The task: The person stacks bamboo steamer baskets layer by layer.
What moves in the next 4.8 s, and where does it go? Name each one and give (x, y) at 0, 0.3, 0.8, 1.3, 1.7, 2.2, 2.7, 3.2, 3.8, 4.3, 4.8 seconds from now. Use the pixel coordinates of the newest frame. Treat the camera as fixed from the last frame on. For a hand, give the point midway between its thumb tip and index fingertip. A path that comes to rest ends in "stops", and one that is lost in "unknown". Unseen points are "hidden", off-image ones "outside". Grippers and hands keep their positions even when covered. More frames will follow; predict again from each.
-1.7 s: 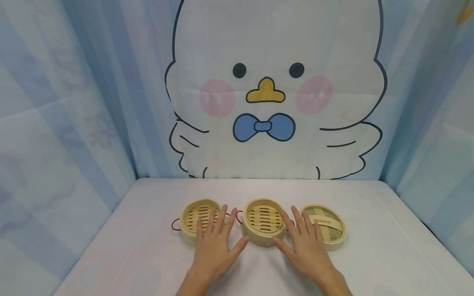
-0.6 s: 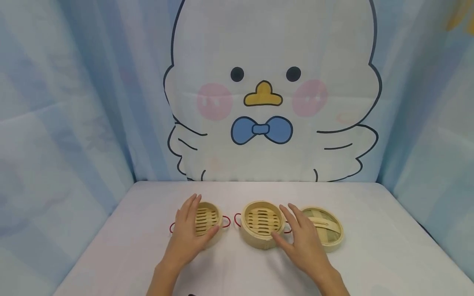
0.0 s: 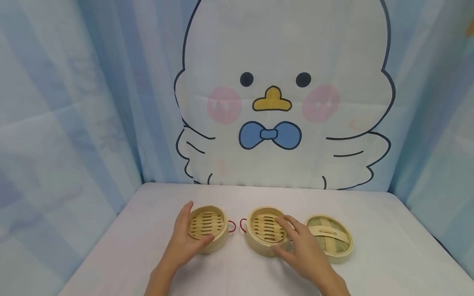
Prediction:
bamboo steamer basket with red handles: (267, 229) (267, 229) (267, 229) (267, 229) (268, 230) (267, 230) (264, 225) (242, 206) (213, 208) (205, 215) (203, 218)
left hand: (206, 216) (205, 219) (202, 224) (200, 228) stops
right hand: (274, 231) (272, 238) (274, 240) (273, 243) (273, 244) (273, 244) (269, 236) (247, 220) (219, 220) (210, 225) (208, 228)

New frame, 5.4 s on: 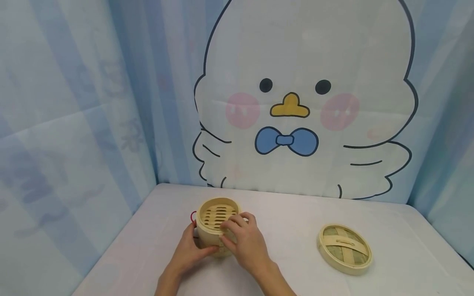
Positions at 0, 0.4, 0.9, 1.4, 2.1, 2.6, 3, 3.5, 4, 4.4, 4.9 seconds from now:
left hand: (211, 231) (206, 228) (203, 220) (207, 218) unknown
right hand: (223, 231) (227, 227) (253, 228) (277, 226) (310, 222) (329, 229) (337, 232) (340, 235) (341, 240) stops

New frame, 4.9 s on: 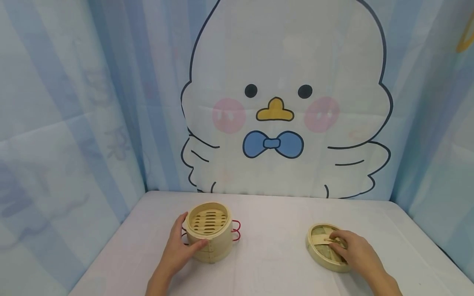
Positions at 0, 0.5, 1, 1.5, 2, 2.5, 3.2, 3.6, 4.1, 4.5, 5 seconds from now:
woven bamboo steamer lid: (332, 247) (330, 244) (322, 234) (302, 222) (282, 215) (264, 206) (237, 206) (224, 207) (213, 210) (207, 213) (204, 215)
right hand: (329, 241) (329, 239) (320, 228) (303, 217) (284, 209) (267, 202) (241, 201) (228, 202) (217, 204) (212, 207) (208, 209)

